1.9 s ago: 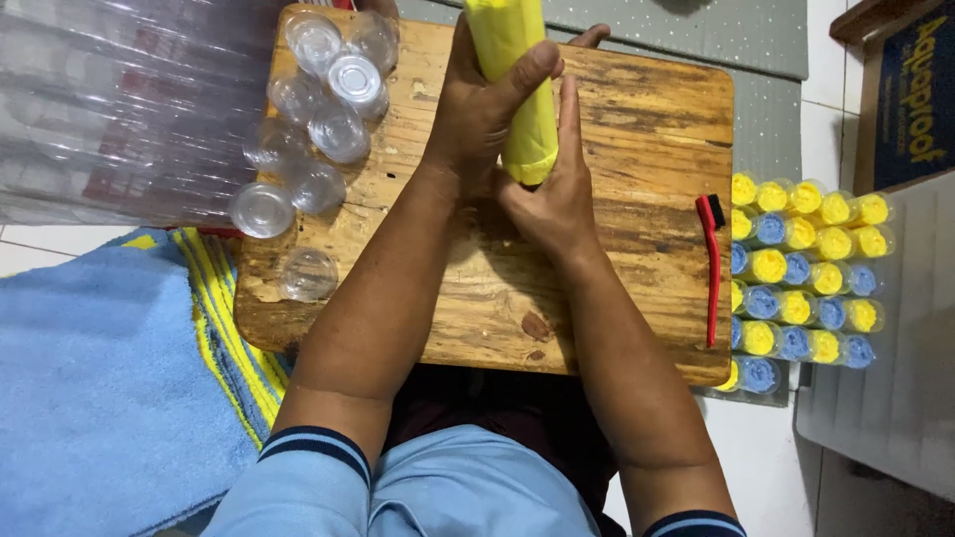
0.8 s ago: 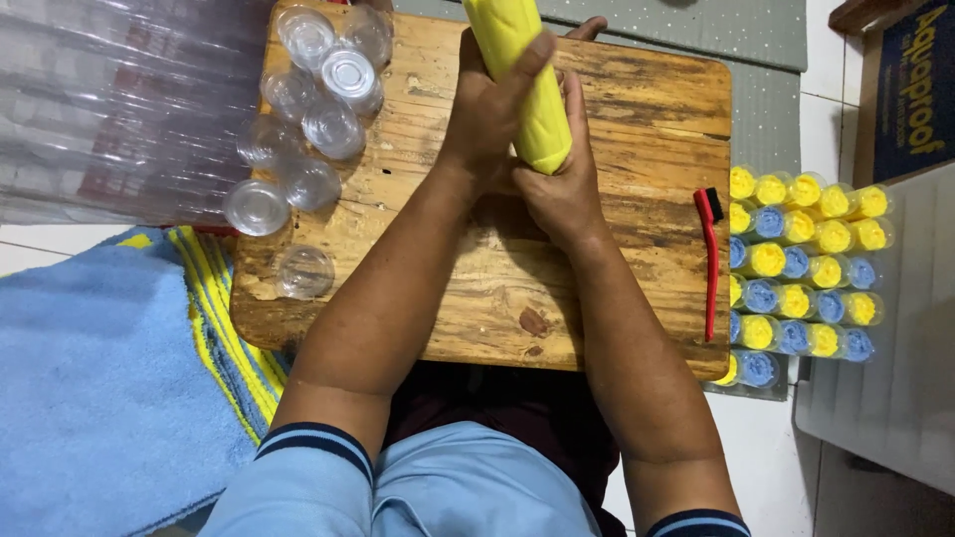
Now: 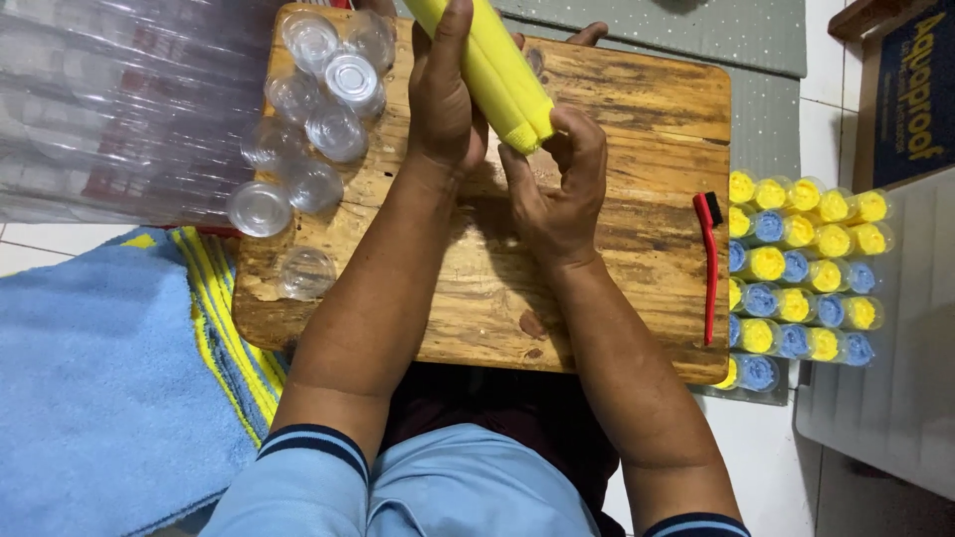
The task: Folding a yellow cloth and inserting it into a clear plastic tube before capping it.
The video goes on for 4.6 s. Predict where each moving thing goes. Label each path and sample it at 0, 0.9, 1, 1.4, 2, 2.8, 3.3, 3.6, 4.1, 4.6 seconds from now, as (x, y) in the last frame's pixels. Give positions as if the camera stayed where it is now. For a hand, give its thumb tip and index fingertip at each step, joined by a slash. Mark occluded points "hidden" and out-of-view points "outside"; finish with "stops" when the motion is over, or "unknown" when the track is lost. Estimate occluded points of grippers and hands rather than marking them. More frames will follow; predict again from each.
left hand: (458, 7)/outside (451, 10)/(496, 24) (456, 10)/(503, 28) (480, 15)/(485, 9) (445, 4)/(462, 8) (488, 22)/(486, 21) (454, 11)/(467, 14) (449, 13)/(468, 16) (474, 21)/outside (500, 32)/(498, 17)
right hand: (510, 149)/(553, 113) (526, 142)/(545, 125) (527, 142)/(546, 123) (534, 138)/(553, 115) (516, 142)/(544, 118) (531, 136)/(547, 126) (515, 143)/(536, 120) (513, 145)/(527, 127) (500, 155)/(509, 138) (509, 154)/(513, 135)

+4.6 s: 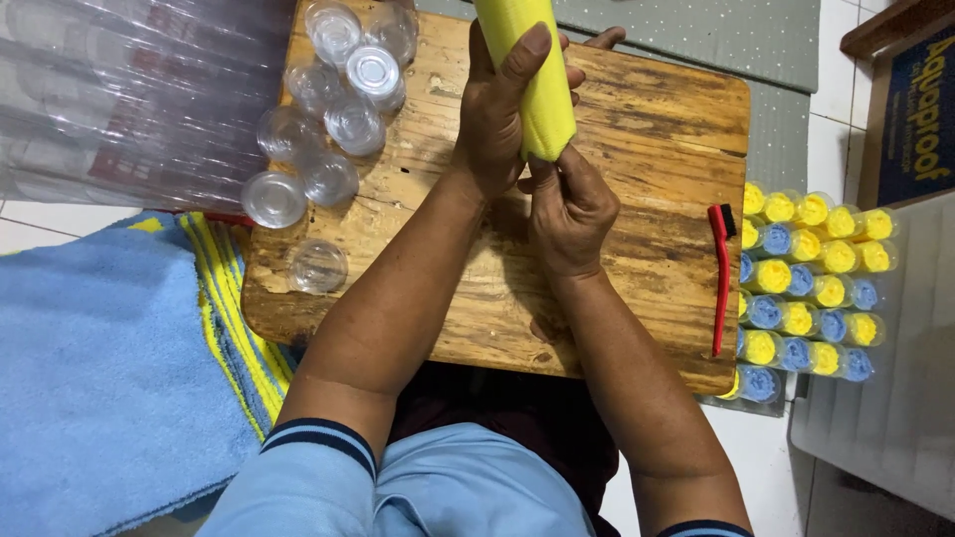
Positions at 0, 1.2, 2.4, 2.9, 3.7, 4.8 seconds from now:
clear plastic tube with rolled yellow cloth: (528, 60) (537, 48) (508, 109) (506, 285) (495, 295) (508, 288)
left hand: (540, 35)/(535, 18) (563, 44)/(547, 20) (534, 127)/(517, 121) (497, 293)/(533, 296) (512, 337)/(483, 262) (339, 288)/(320, 271)
right hand: (536, 158)/(541, 138) (538, 159)/(551, 116) (514, 237)/(491, 249) (511, 383)/(538, 366) (492, 334)/(476, 339) (429, 449)/(436, 443)

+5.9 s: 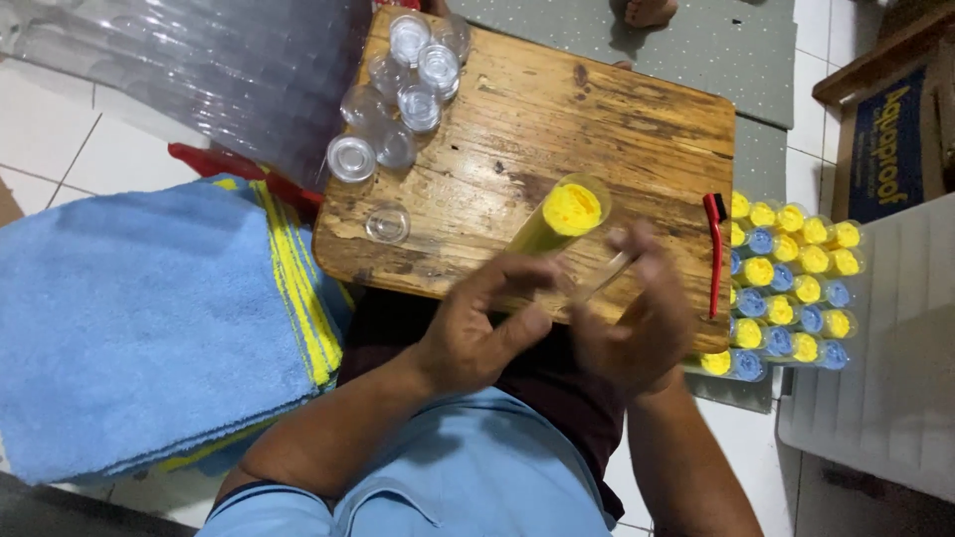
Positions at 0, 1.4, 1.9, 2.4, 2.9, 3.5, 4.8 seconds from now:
clear plastic tube with rolled yellow cloth: (555, 227) (561, 229) (560, 226) (558, 227) (587, 243) (852, 435) (757, 373)
clear plastic cap: (600, 277) (574, 217) (573, 214) (569, 217) (604, 236) (915, 450) (790, 379)
left hand: (548, 312)/(554, 267) (545, 226)/(563, 181) (563, 229)/(564, 193) (574, 221)/(580, 182) (580, 242)/(596, 177) (935, 440)/outside (764, 364)/(784, 362)
right hand: (574, 296)/(649, 263) (556, 244)/(569, 187) (554, 245)/(579, 179) (553, 244)/(584, 186) (567, 261)/(616, 207) (826, 439)/(937, 430) (762, 399)/(810, 363)

